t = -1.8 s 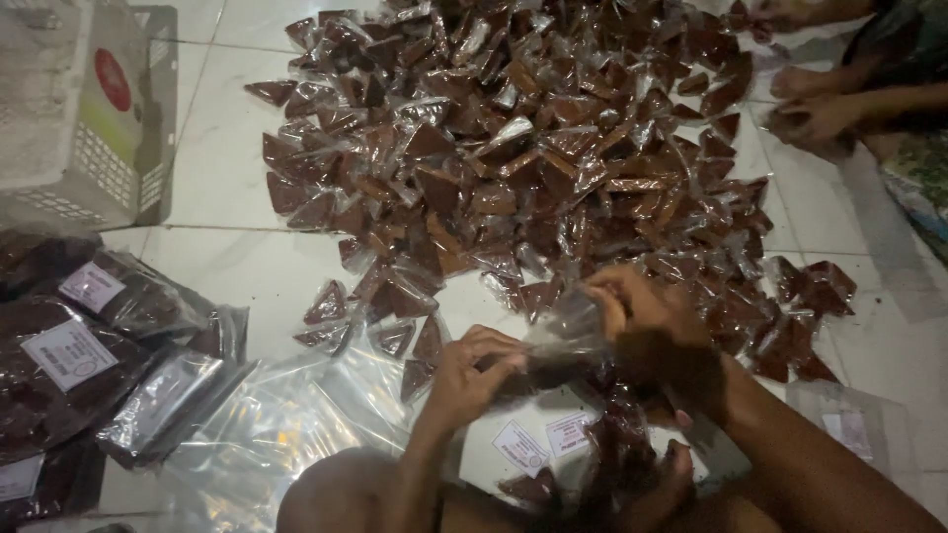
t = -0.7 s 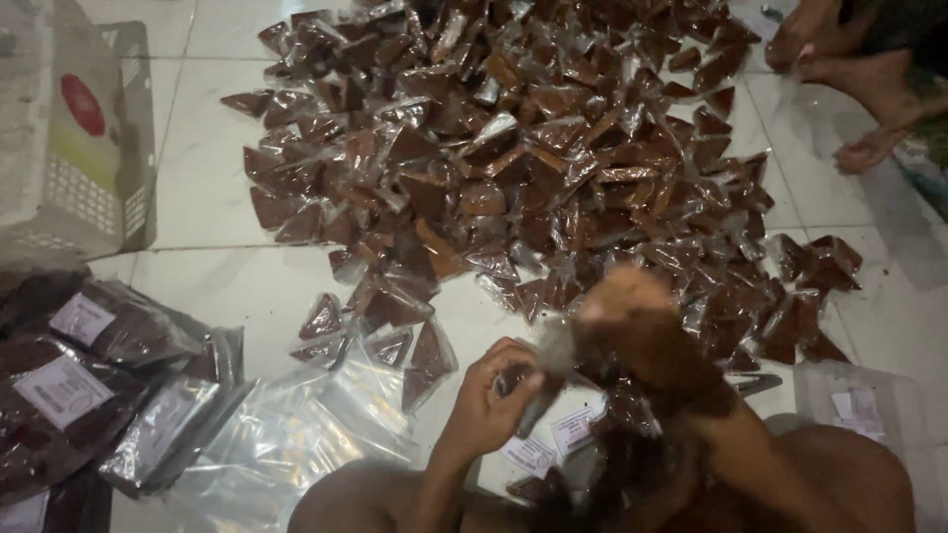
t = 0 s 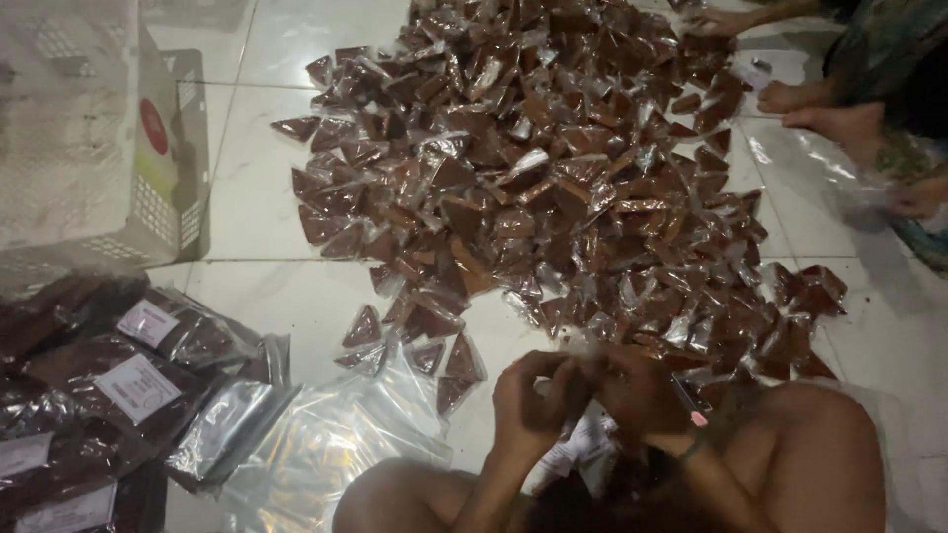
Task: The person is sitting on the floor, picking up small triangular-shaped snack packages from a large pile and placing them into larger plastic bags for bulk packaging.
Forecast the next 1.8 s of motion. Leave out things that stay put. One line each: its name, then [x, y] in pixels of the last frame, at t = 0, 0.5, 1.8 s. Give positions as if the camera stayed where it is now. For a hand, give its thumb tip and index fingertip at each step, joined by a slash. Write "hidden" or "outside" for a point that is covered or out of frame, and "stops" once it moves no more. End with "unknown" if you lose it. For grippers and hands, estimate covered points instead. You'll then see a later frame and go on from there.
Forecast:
left hand: [570, 369]/[568, 365] [592, 367]/[598, 371] [610, 387]/[612, 392]
right hand: [587, 376]/[584, 378] [600, 382]/[592, 374] [669, 371]/[678, 372]

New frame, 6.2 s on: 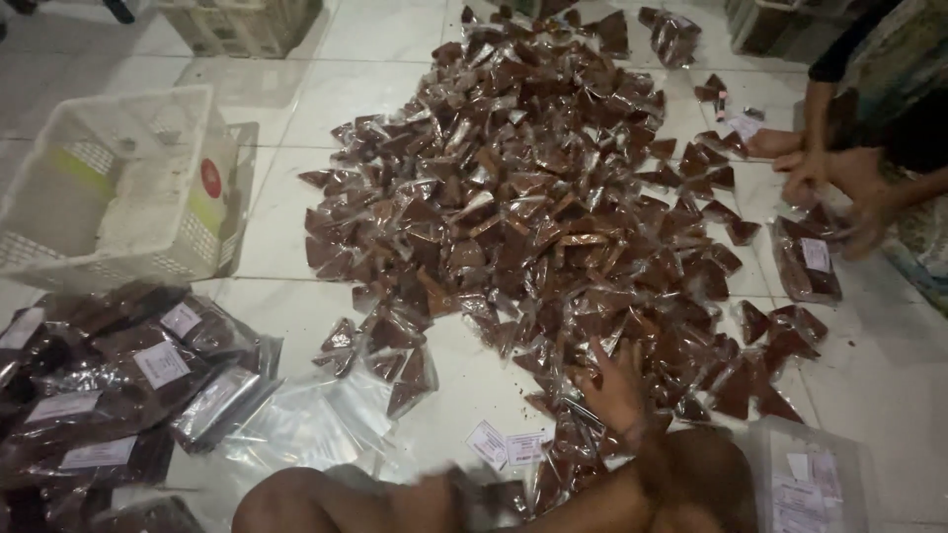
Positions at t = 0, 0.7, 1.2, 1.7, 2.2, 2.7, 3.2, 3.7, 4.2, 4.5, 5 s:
clear plastic packing bag: hidden [462, 398] [549, 427] [526, 394] [520, 363] [458, 363] [481, 385] [471, 378] [475, 386] stops
left hand: [451, 464]/[439, 463] [460, 400]/[457, 399] [485, 387]/[513, 398] [463, 377]/[470, 378] [492, 368]/[495, 373] [424, 326]/[409, 310] [490, 430]/[482, 434] [473, 415]/[473, 411] [483, 434]/[491, 392] [481, 432]/[493, 411] [482, 429]/[485, 420]
right hand: [579, 377]/[593, 335] [530, 402]/[525, 379] [564, 384]/[545, 381] [596, 401]/[579, 379] [524, 400]/[505, 349] [506, 405]/[508, 401] [508, 388]/[509, 380] [493, 351]/[500, 342] [521, 406]/[537, 394] [503, 417]/[522, 393] [513, 433]/[536, 412]

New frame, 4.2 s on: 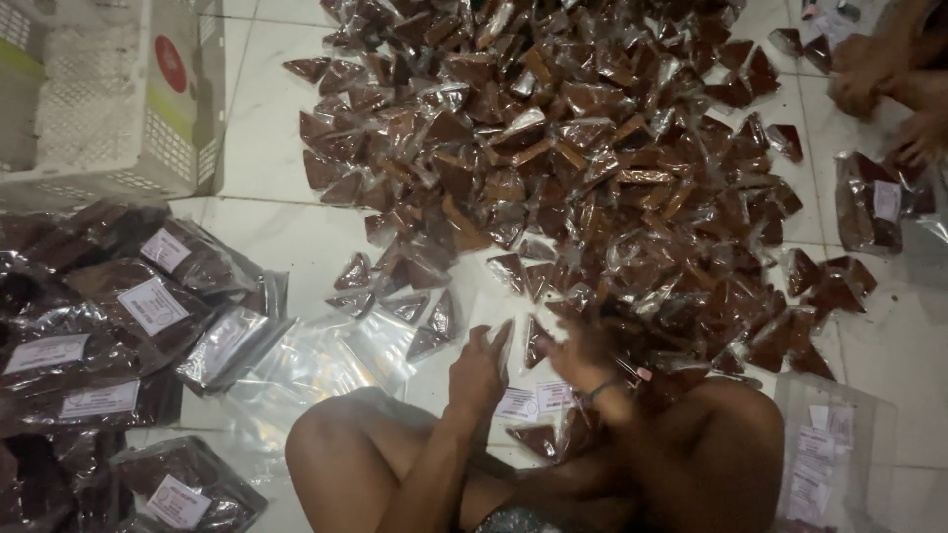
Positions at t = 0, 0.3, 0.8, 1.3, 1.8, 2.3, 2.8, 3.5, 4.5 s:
clear plastic packing bag: [489, 318] [492, 320] [487, 323] [484, 323] [487, 323] [499, 338] [507, 344] [518, 342] [425, 360]
wrapped triangular brown snack: [535, 342] [528, 332] [532, 341] [526, 352] [526, 352] [527, 351] [536, 365] hidden hidden
wrapped triangular brown snack: [508, 272] [508, 272] [508, 272] [508, 272] [537, 312] [514, 351] hidden hidden hidden
left hand: [497, 369]/[507, 325] [495, 368]/[508, 345] [496, 363]/[498, 353] [491, 372]/[498, 364] [496, 372]/[499, 368] [504, 378]/[511, 373] [505, 378]/[519, 348] [529, 372]/[532, 364] [412, 355]/[412, 327]
right hand: [540, 343]/[555, 327] [518, 352]/[538, 324] [530, 370]/[554, 347] [522, 321]/[526, 315] [523, 327]/[538, 300] [522, 362]/[516, 332] [519, 386]/[541, 342] [529, 367]/[553, 335] [478, 333]/[472, 307]

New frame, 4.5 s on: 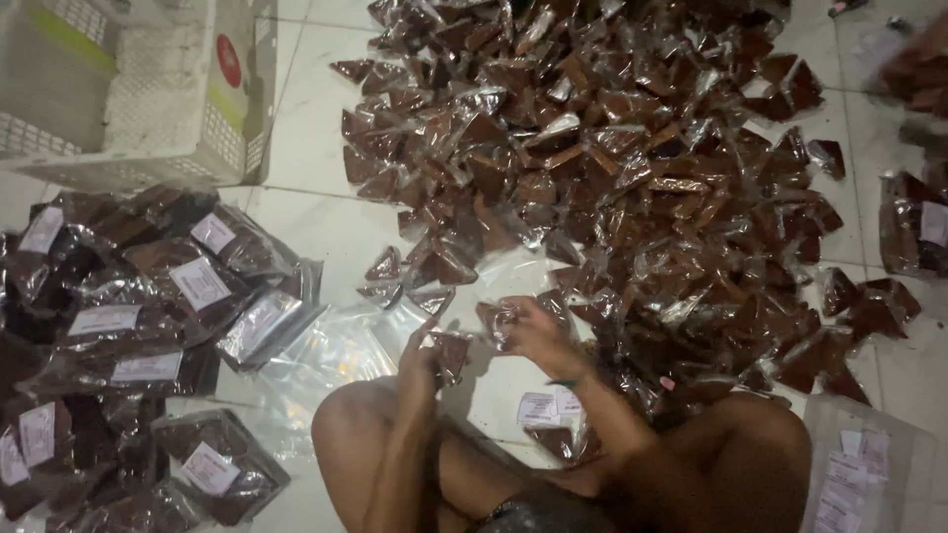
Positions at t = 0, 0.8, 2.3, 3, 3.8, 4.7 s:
clear plastic packing bag: [449, 352] [555, 392] [564, 370] [554, 360] [548, 316] [547, 333]
clear packet with brown snack: [499, 318] [587, 326] stops
left hand: [437, 347]/[438, 321] [528, 349]/[557, 395] [547, 361]/[514, 330] [540, 366]/[514, 335] [539, 307]/[534, 289] [555, 315]/[544, 308]
right hand: [503, 329]/[497, 303] [580, 399]/[563, 343] [592, 410]/[596, 374] [570, 390]/[587, 365] [550, 339]/[547, 334] [556, 346]/[549, 306]

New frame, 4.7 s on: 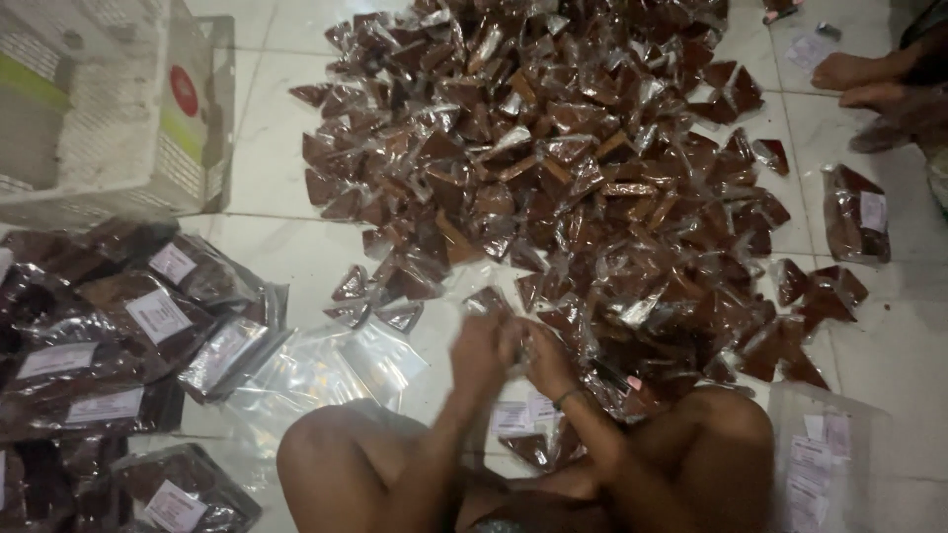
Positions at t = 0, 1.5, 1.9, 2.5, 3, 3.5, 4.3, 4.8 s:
clear plastic packing bag: [515, 343] [533, 359] [527, 361] [521, 370] [530, 372] stops
left hand: [520, 325]/[510, 319] [528, 355]/[520, 355] [498, 339]/[506, 350] [478, 333]/[491, 328] [495, 339]/[506, 338] [540, 372]/[535, 355] [530, 370]/[537, 365] [536, 369]/[529, 344]
right hand: [526, 356]/[517, 317] [550, 352]/[556, 362] [549, 354]/[552, 349] [551, 386]/[562, 403] [531, 375]/[533, 378] [546, 355]/[542, 359] [546, 355]/[548, 342] [553, 359]/[552, 353]

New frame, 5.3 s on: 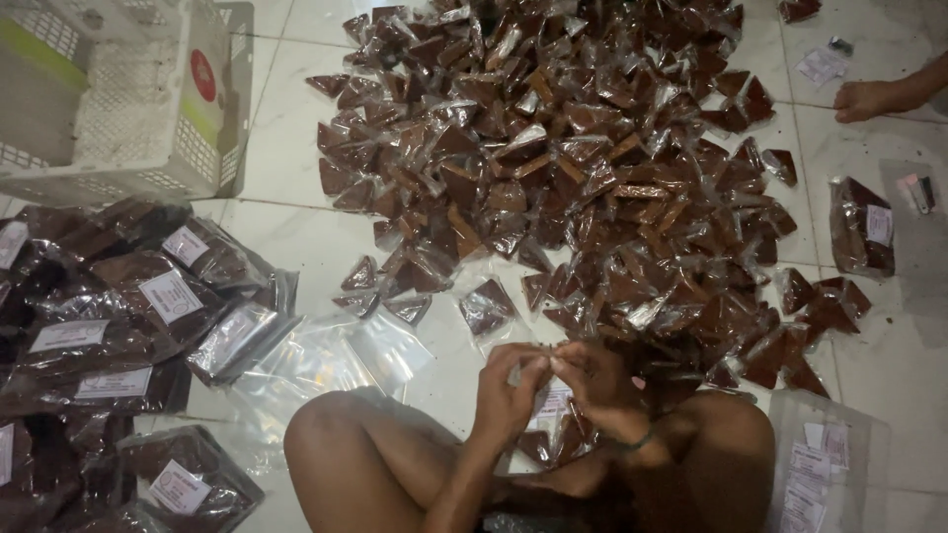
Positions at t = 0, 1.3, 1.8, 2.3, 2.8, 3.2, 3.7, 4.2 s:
small stapler with pink tip: [637, 382] [644, 356] [567, 363] [576, 359] [620, 364] [597, 371] [566, 381] [533, 392]
clear plastic packing bag: [539, 369] [530, 378] [537, 379] [544, 384] [542, 393] [540, 390] [564, 344] hidden
left hand: [540, 362]/[546, 362] [543, 366]/[546, 368] [553, 367]/[554, 370] [567, 376]/[566, 379] [532, 377]/[541, 379] [522, 370]/[530, 373] [514, 392]/[521, 386] [499, 403]/[509, 399]
right hand: [554, 367]/[552, 363] [632, 343]/[624, 354] [597, 323]/[574, 343] [600, 315]/[588, 352] [602, 363]/[611, 368] [552, 395]/[549, 385] [551, 345]/[555, 318] [559, 295]/[590, 265]

